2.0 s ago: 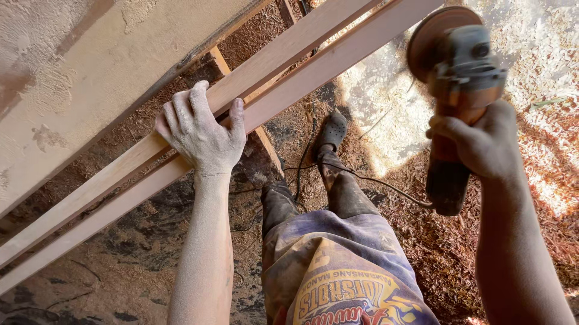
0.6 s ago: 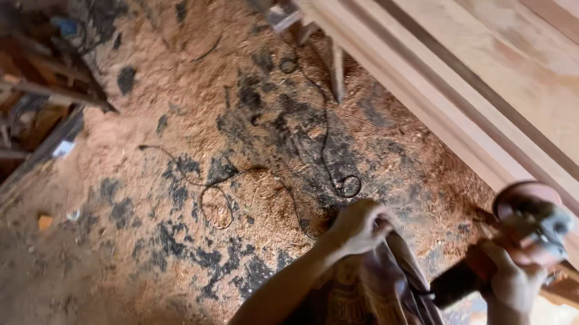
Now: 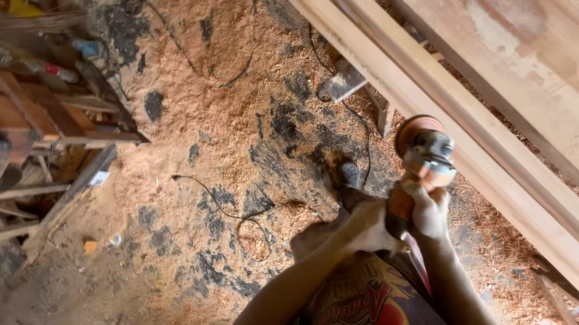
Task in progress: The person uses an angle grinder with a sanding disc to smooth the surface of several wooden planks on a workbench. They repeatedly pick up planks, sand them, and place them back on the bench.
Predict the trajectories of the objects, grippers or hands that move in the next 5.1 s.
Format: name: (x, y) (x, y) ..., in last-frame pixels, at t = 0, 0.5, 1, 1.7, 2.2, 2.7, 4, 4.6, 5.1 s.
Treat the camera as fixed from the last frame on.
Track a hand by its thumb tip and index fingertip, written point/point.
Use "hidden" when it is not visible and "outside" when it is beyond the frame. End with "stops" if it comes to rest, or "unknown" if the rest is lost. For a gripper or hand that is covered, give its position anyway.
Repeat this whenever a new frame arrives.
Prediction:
orange and black angle grinder: (418, 176) (338, 102) (286, 85) (305, 88) (325, 115) (350, 146) (327, 114) (317, 100) (351, 144)
left hand: (408, 249)/(395, 212) (309, 155)/(318, 119) (269, 121)/(281, 90) (294, 138)/(304, 107) (313, 159)/(324, 126) (331, 183)/(346, 145) (304, 149)/(323, 112) (303, 145)/(314, 118) (324, 175)/(341, 144)
right hand: (408, 185)/(406, 176) (327, 108)/(329, 107) (278, 77)/(281, 88) (296, 74)/(307, 84) (320, 102)/(328, 112) (345, 137)/(347, 145) (320, 105)/(326, 115) (308, 88)/(320, 98) (347, 138)/(344, 146)

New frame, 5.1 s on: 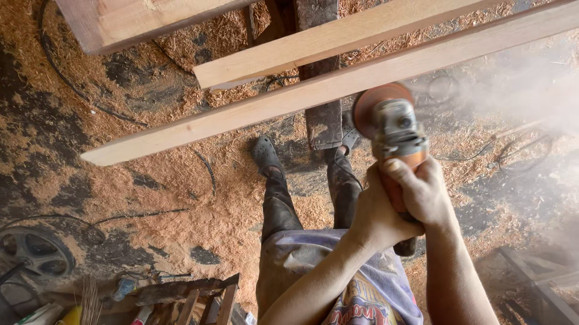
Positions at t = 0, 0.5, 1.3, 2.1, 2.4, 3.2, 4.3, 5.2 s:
orange and black angle grinder: (396, 155) (333, 177) (309, 175) (397, 157) (436, 155) (283, 184) (453, 158) (346, 267)
long pinkish rebated plank: (353, 79) (353, 79) (353, 79) (353, 79) (353, 79) (353, 79) (353, 79) (319, 110)
left hand: (426, 221)/(386, 165) (368, 236)/(331, 186) (364, 226)/(324, 183) (434, 222)/(384, 164) (438, 230)/(407, 162) (320, 236)/(283, 192) (430, 215)/(429, 185) (182, 185)/(177, 154)
right hand: (391, 163)/(389, 160) (322, 193)/(325, 179) (296, 192)/(306, 167) (386, 169)/(387, 156) (430, 164)/(421, 160) (267, 202)/(276, 180) (448, 164)/(441, 164) (328, 281)/(340, 258)

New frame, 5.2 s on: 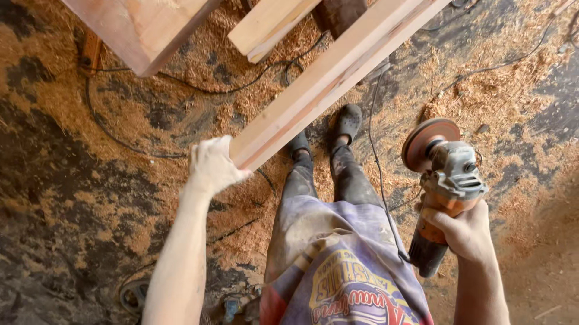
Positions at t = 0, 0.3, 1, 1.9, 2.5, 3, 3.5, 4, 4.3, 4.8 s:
orange and black angle grinder: (443, 191) (418, 168) (356, 125) (410, 107) (335, 140) outside outside outside outside outside
long pinkish rebated plank: (344, 65) (350, 65) (392, 54) (409, 46) (397, 44) (412, 3) outside outside stops
long yellowish plank: (273, 22) (273, 22) (273, 22) (273, 22) (273, 22) (273, 22) (273, 22) (273, 22) outside outside
left hand: (249, 176)/(234, 150) (252, 167)/(243, 132) (263, 173)/(236, 126) (263, 172)/(236, 126) (260, 170)/(232, 125) (254, 174)/(213, 135) (273, 126)/(233, 89) (390, 34)/(373, 6) outside outside
right hand: (430, 213)/(432, 186) (401, 192)/(413, 174) (350, 152)/(375, 113) (394, 131)/(422, 103) (336, 165)/(357, 124) outside outside outside outside outside

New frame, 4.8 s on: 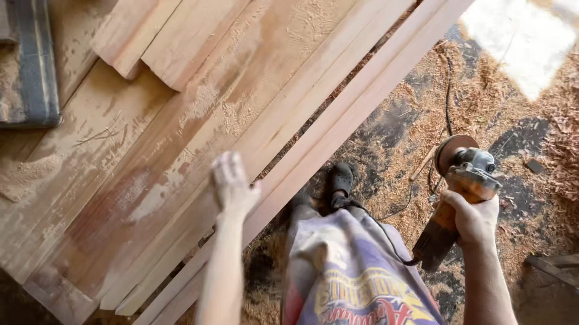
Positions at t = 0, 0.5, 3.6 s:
long pinkish rebated plank: (330, 131) (330, 131) (315, 154)
long yellowish plank: (271, 140) (287, 136) (281, 124)
left hand: (262, 182)/(231, 151) (289, 145)/(255, 124) (312, 135)/(312, 142)
right hand: (446, 192)/(462, 177) (431, 191)/(447, 175) (492, 1)/outside

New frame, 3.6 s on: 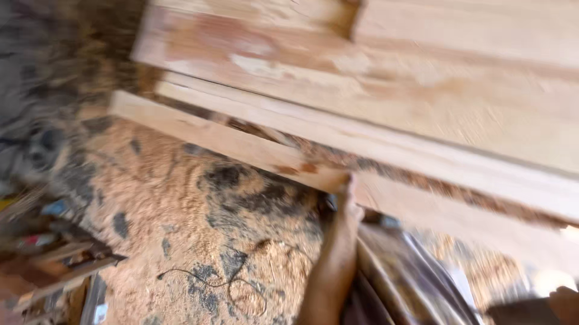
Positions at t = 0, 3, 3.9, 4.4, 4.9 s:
orange and black angle grinder: hidden (578, 273) (573, 322) (538, 309) (520, 290)
long pinkish rebated plank: (348, 185) (345, 184) (404, 211) (351, 195) (338, 174)
long yellowish plank: (362, 144) (367, 148) (355, 173) stops
left hand: (365, 175)/(358, 178) (433, 156)/(448, 132) (391, 189)/(381, 184) (402, 202)/(375, 196) (351, 169)/(359, 183)
right hand: (575, 288)/(574, 279) (541, 283)/(567, 278) (557, 313)/outside (557, 285)/(553, 275) (552, 275)/(546, 256)

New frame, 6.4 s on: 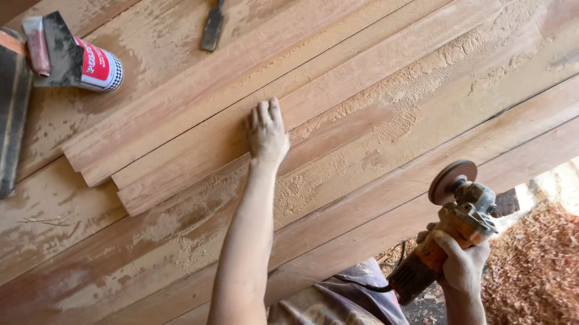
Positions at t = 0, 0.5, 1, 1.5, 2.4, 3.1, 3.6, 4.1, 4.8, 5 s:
orange and black angle grinder: (451, 233) (471, 237) (467, 244) outside (507, 294) (511, 311) (433, 290) (201, 306) (259, 283) (297, 271)
short rebated plank: (303, 110) (263, 205) (247, 239) (207, 253) (231, 241) (336, 205) (312, 220) stops
left hand: (282, 125)/(272, 86) (230, 262)/(217, 235) (197, 241)/(203, 241) (163, 276)/(164, 276) (255, 311)/(186, 293) (317, 250)/(306, 205) (320, 262)/(293, 240) (251, 319)/(222, 301) (297, 323)/(283, 298) (331, 315)/(318, 287)
right hand: (438, 235)/(446, 213) (462, 236)/(474, 218) (466, 238)/(479, 219) outside/(496, 307) (504, 293)/(519, 271) (504, 304)/(513, 289) (428, 288)/(435, 269) outside/(191, 287) (242, 304)/(263, 274) (275, 286)/(301, 261)

